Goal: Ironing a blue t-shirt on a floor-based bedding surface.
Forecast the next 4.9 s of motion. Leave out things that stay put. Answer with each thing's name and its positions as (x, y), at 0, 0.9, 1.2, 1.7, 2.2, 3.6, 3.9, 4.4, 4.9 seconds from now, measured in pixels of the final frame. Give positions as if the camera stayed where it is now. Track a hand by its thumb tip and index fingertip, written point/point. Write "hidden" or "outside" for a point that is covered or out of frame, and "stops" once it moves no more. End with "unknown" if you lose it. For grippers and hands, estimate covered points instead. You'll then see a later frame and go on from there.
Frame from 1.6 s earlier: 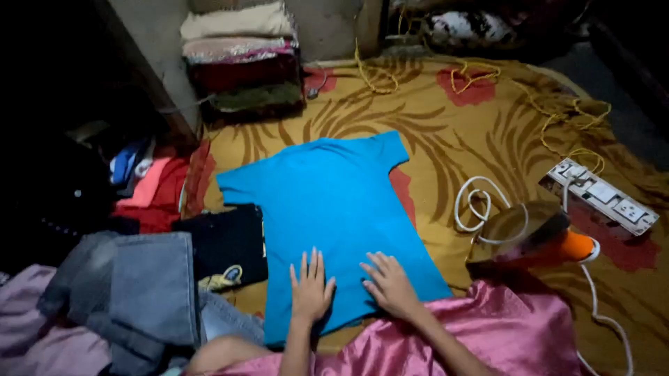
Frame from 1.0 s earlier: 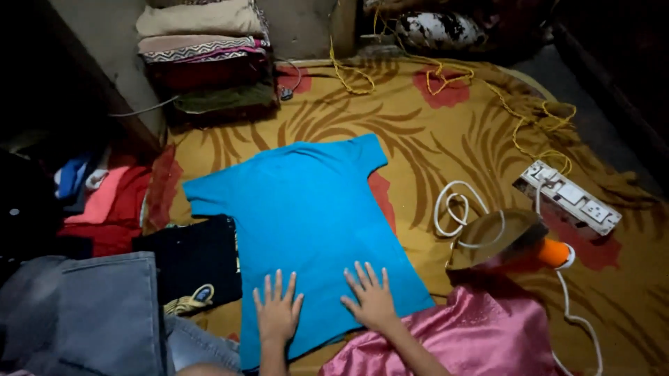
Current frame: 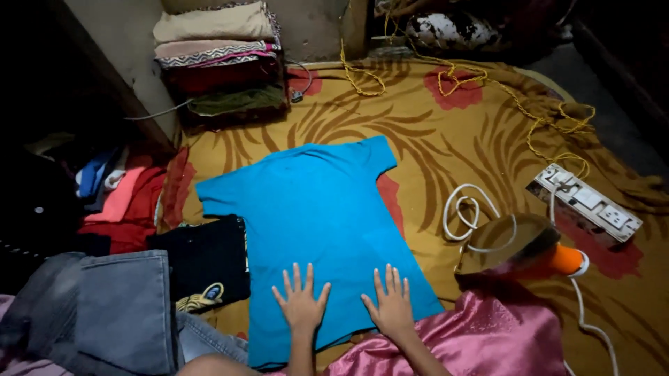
left hand: (329, 285)/(310, 264) (326, 283)/(305, 268) (320, 284)/(300, 270) (348, 271)/(330, 250) (344, 307)/(318, 279) (341, 299)/(306, 286) (339, 298)/(305, 284) (342, 302)/(307, 289) (345, 304)/(310, 290)
right hand: (362, 296)/(376, 269) (362, 297)/(380, 271) (360, 297)/(378, 270) (363, 294)/(381, 268) (324, 273)/(322, 250) (310, 249)/(303, 228) (333, 229)/(336, 209) (304, 242)/(299, 223) (286, 253)/(281, 232)

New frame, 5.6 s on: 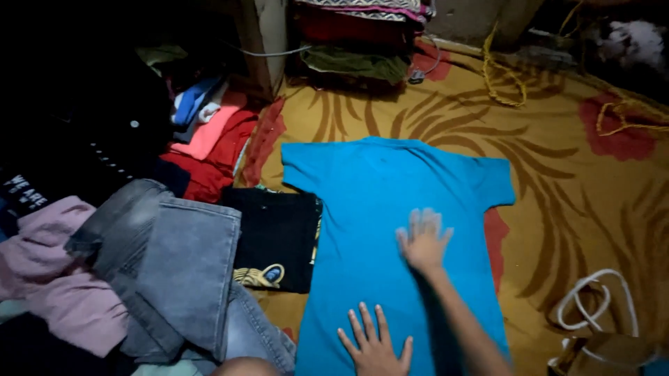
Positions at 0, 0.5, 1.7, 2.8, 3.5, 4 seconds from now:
left hand: (409, 338)/(375, 308) outside/(373, 337) (419, 339)/(384, 310) (404, 349)/(372, 319) (374, 215)/(361, 186) (377, 204)/(364, 178)
right hand: (394, 235)/(406, 212) (324, 289)/(326, 260) (386, 207)/(393, 185) (430, 172)/(443, 158) (482, 177)/(495, 162) (485, 162)/(491, 150)

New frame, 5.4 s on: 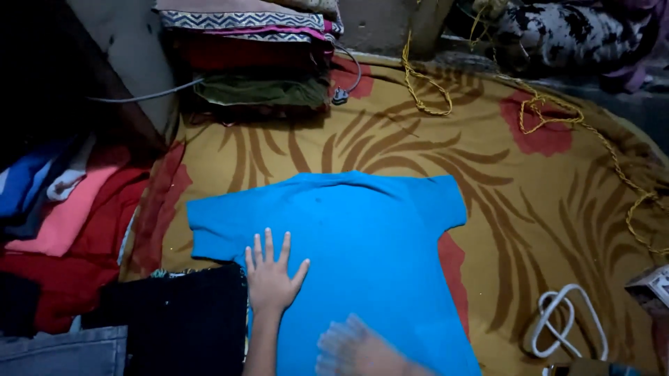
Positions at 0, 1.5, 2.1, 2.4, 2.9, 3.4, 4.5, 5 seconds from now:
left hand: (306, 262)/(286, 233) (302, 253)/(288, 228) (299, 253)/(283, 228) (298, 250)/(283, 226) (299, 251)/(283, 226) (295, 251)/(284, 226) (297, 250)/(286, 226) (387, 332)/(380, 294)
right hand: (344, 352)/(328, 336) (389, 217)/(396, 192) (375, 216)/(379, 192) (337, 371)/(313, 350) (327, 269)/(332, 234) (359, 248)/(361, 220) (381, 309)/(393, 273) (379, 310)/(389, 275)

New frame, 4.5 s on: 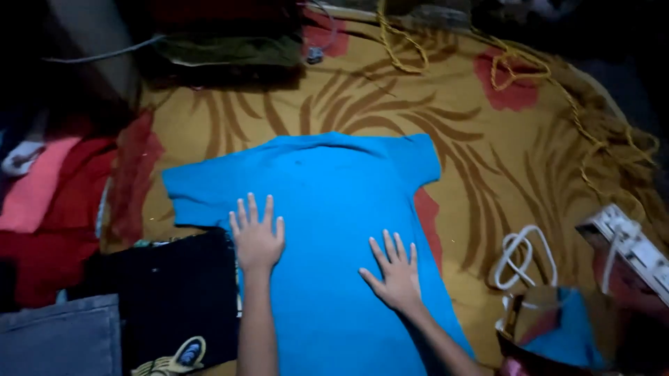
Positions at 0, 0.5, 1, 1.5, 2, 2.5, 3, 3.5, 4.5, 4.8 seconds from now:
orange and white clothes iron: (580, 332) (580, 332) (580, 332) (580, 332) (580, 332) (580, 332) (510, 314) (399, 316) (390, 261) (383, 200)
left hand: (280, 219)/(268, 196) (367, 292)/(361, 258) (302, 287)/(287, 261) (364, 337)/(345, 310) (368, 338)/(349, 308) (366, 336)/(344, 309) (367, 340)/(355, 314) (304, 353)/(282, 332) (367, 363)/(339, 338) (374, 357)/(345, 333)
right hand: (361, 272)/(372, 239) (359, 274)/(368, 241) (356, 271)/(365, 240) (353, 271)/(362, 240) (372, 334)/(369, 304) outside/(627, 364) (534, 313)/(537, 303) (387, 276)/(397, 269) (386, 229)/(404, 232) (381, 172)/(399, 178)

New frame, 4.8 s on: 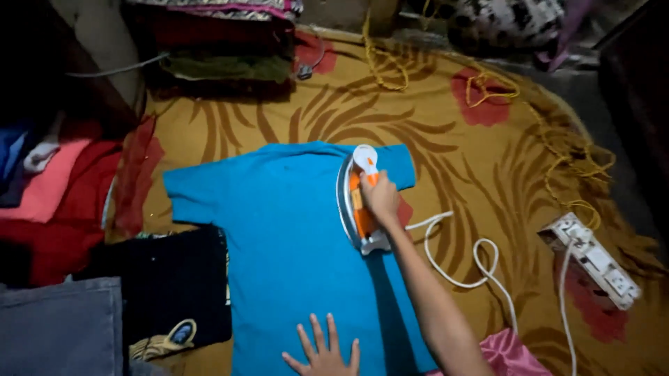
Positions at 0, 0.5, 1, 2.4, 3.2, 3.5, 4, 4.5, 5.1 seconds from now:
orange and white clothes iron: (364, 201) (367, 249) (355, 330) (344, 236) (343, 322) (326, 280) (299, 208) (298, 216) (326, 347)
left hand: (353, 339)/(327, 316) (337, 340)/(321, 315) (319, 345)/(309, 319) (302, 300)/(284, 279) (301, 298)/(288, 279) (302, 298)/(288, 277) (305, 299)/(289, 278) (298, 300)/(283, 283) (291, 309)/(280, 288)
right hand: (362, 176)/(379, 181) (361, 214)/(377, 214) (351, 294)/(367, 295) (341, 214)/(356, 214) (340, 304)/(356, 298) (323, 254)/(342, 255) (295, 183)/(314, 188) (294, 190)/(310, 188) (321, 322)/(338, 313)

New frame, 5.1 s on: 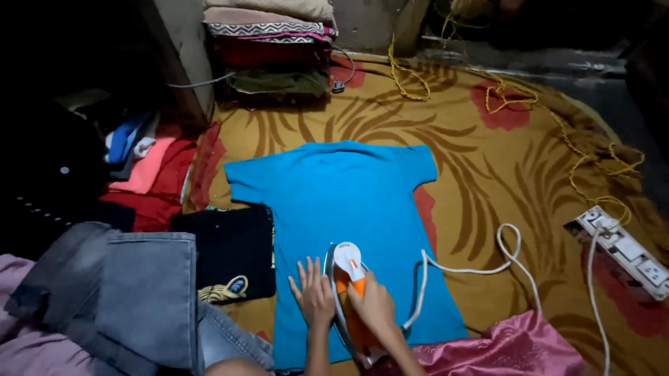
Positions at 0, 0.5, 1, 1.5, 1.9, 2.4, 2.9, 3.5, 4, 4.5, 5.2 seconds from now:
orange and white clothes iron: (353, 301) (336, 290) (314, 211) (304, 177) (318, 204) (320, 305) (311, 257) (301, 174) (304, 180) (323, 273) (311, 231)
left hand: (323, 275)/(315, 258) (308, 268)/(287, 258) (309, 269)/(294, 254) (298, 249)/(290, 227) (294, 246)/(285, 225) (285, 245)/(275, 224) (285, 249)/(282, 227) (290, 252)/(281, 228) (289, 250)/(277, 226) (286, 242)/(276, 221) (288, 237)/(280, 223)
right hand: (349, 285)/(364, 280) (331, 270)/(346, 266) (308, 189)/(322, 192) (293, 154)/(310, 142) (314, 178)/(322, 157) (321, 293)/(332, 264) (306, 234)/(314, 212) (296, 152)/(305, 134) (299, 156)/(310, 135) (327, 266)/(334, 236) (306, 206)/(314, 184)

